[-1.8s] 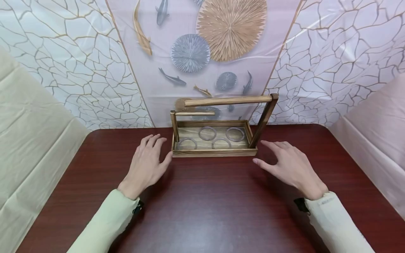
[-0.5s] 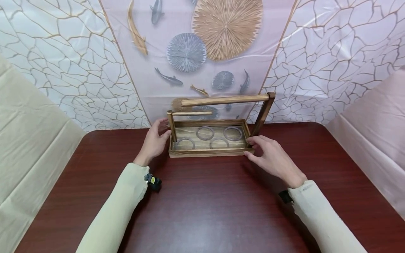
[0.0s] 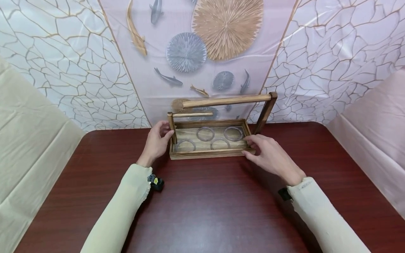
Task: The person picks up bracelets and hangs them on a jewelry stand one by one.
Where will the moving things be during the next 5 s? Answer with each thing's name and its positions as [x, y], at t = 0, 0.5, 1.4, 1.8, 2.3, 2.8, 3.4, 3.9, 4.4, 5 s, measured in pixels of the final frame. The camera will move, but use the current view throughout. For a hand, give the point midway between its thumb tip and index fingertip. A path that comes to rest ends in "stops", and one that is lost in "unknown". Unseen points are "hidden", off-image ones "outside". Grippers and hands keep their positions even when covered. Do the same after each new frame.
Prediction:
right hand: [246, 146] [231, 146] [221, 147] [217, 147] [209, 147] [205, 146] [195, 143] [191, 143] [190, 142] [187, 145]

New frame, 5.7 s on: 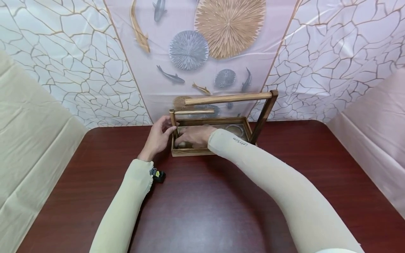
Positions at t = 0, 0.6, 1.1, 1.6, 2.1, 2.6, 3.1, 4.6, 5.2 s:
translucent pale bangle: [184, 144] [184, 144] [185, 143] [186, 142] [187, 142] [189, 141] [188, 141] [192, 138] [193, 137]
right hand: [189, 144] [189, 144] [189, 145] [189, 145] [192, 144] [192, 143] [191, 141] [193, 139] [194, 138]

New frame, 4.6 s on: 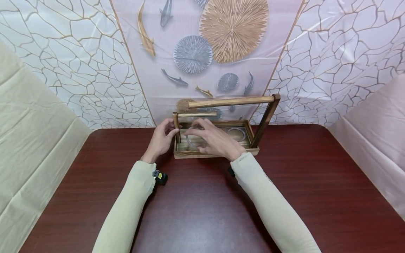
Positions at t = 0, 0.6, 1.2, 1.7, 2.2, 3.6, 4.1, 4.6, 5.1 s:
translucent pale bangle: [195, 141] [196, 139] [198, 136] [200, 131] [204, 129] [212, 125] [213, 123] stops
right hand: [195, 141] [197, 140] [198, 137] [201, 134] [205, 132] [213, 128] [213, 126] [215, 124] [212, 122]

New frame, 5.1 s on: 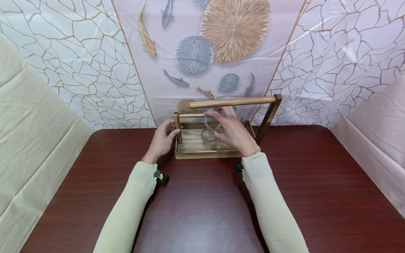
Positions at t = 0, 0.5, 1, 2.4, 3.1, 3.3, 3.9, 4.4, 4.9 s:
translucent pale bangle: [213, 120] [210, 121] [206, 121] [194, 121] [189, 123] [188, 123] [188, 121] stops
right hand: [213, 122] [211, 123] [207, 123] [196, 123] [191, 125] [190, 125] [192, 125] [194, 126] [195, 127]

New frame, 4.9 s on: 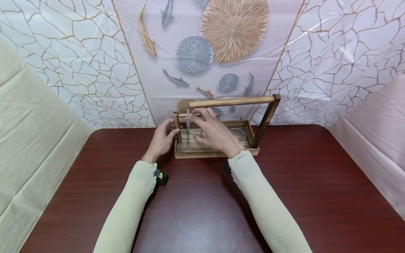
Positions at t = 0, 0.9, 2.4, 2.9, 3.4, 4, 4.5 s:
right hand: [195, 127] [204, 133] [208, 140] stops

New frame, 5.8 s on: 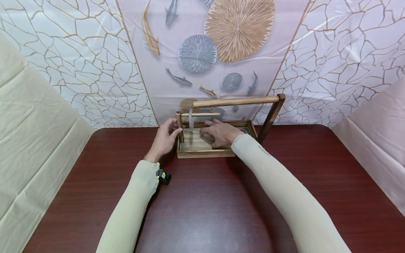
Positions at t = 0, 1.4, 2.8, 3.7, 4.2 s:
right hand: [211, 141] [212, 138] [214, 137] [217, 137] [218, 136]

